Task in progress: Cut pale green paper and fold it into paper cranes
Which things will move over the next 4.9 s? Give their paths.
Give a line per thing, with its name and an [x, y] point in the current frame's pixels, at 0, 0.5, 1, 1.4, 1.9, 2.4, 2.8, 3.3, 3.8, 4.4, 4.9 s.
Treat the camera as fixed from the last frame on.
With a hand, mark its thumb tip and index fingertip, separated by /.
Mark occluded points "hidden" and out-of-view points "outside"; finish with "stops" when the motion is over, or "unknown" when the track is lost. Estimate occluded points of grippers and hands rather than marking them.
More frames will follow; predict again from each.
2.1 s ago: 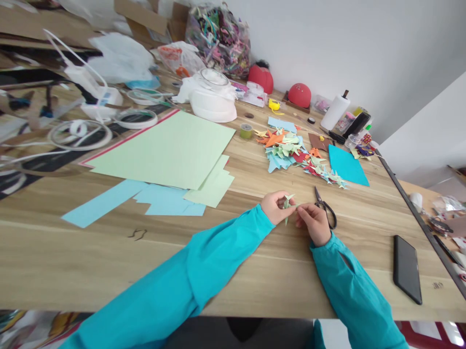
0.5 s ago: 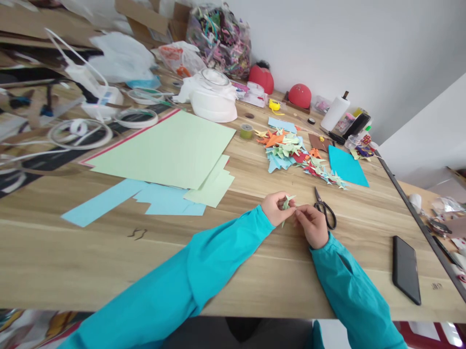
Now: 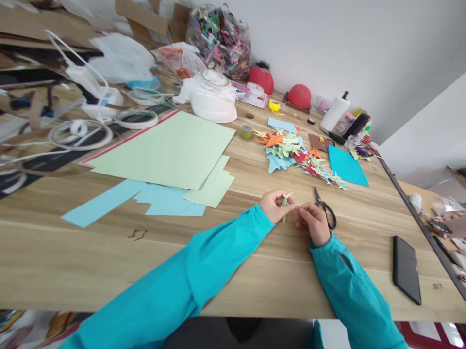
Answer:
pale green folded paper figure: [285, 203] [283, 200] [292, 199] [298, 204] [301, 208] [299, 208] [294, 207] [292, 202] [293, 203] [292, 203] [293, 198]
left hand: [299, 209]/[292, 204] [296, 204]/[289, 199] [301, 210]/[290, 197] [303, 220]/[295, 202] [302, 224]/[301, 207] [303, 220]/[301, 205] [300, 214]/[302, 205] [296, 210]/[299, 199] [297, 210]/[301, 205] [296, 208]/[298, 205] [294, 206]/[298, 206]
right hand: [298, 208]/[299, 213] [284, 219]/[286, 218] [303, 204]/[302, 209] [310, 200]/[308, 207] [312, 198]/[310, 206] [312, 199]/[309, 204] [310, 200]/[310, 200] [296, 211]/[294, 211] [298, 210]/[297, 213] [299, 208]/[298, 209] [300, 207]/[300, 209]

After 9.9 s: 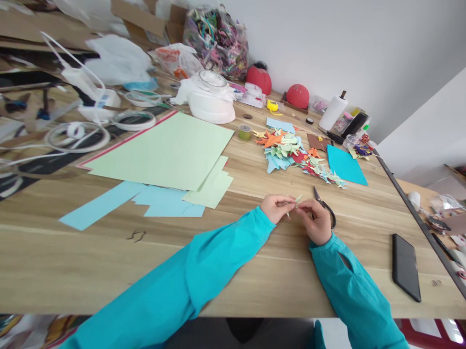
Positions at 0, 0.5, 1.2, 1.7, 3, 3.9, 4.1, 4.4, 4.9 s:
left hand: [301, 207]/[298, 204] [300, 207]/[297, 205] [297, 206]/[298, 205] [296, 209]/[300, 209] [295, 210]/[299, 206] [294, 212]/[300, 206] [294, 213]/[300, 207] [293, 213]/[300, 206] [296, 209]/[298, 206]

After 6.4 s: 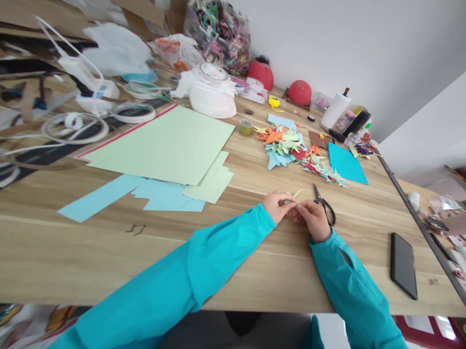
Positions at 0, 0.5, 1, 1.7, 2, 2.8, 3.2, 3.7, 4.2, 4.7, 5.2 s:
pale green folded paper figure: [292, 199] [294, 200] [292, 198] [292, 199] [292, 198] [291, 197] [291, 197] [292, 197] [296, 204] [298, 206] [299, 222]
left hand: [296, 204]/[297, 202] [297, 205]/[299, 203] [293, 205]/[297, 199] [292, 204]/[297, 199] [293, 203]/[296, 199] [292, 202]/[295, 198] [292, 202]/[295, 198] [293, 202]/[295, 198] [298, 209]/[300, 205] [295, 197]/[289, 212] [304, 214]/[296, 207]
right hand: [296, 204]/[294, 210] [297, 205]/[297, 212] [300, 201]/[300, 209] [295, 205]/[294, 213] [296, 205]/[296, 215] [297, 208]/[293, 203] [297, 208]/[294, 203] [296, 208]/[294, 202] [305, 198]/[302, 203] [307, 198]/[307, 207] [299, 207]/[300, 214]

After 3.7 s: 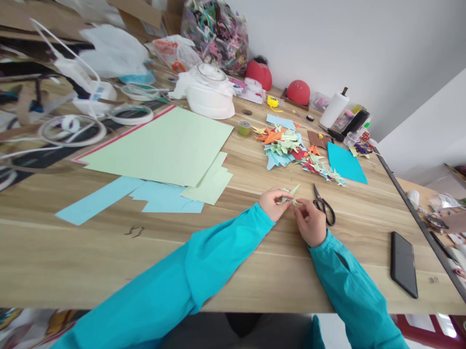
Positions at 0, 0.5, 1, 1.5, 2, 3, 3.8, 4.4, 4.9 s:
pale green folded paper figure: [291, 197] [296, 204] [298, 206] [298, 223] [297, 210] [297, 202] [290, 210] stops
left hand: [292, 202]/[294, 198] [297, 209]/[299, 205] [295, 197]/[288, 212] [303, 214]/[295, 207] [297, 204]/[291, 199] [295, 198]/[287, 196] [299, 202]/[294, 198] stops
right hand: [295, 208]/[294, 202] [304, 198]/[301, 203] [307, 198]/[307, 207] [298, 207]/[299, 214] [311, 196]/[302, 203] [300, 203]/[299, 202] [294, 209]/[291, 210] stops

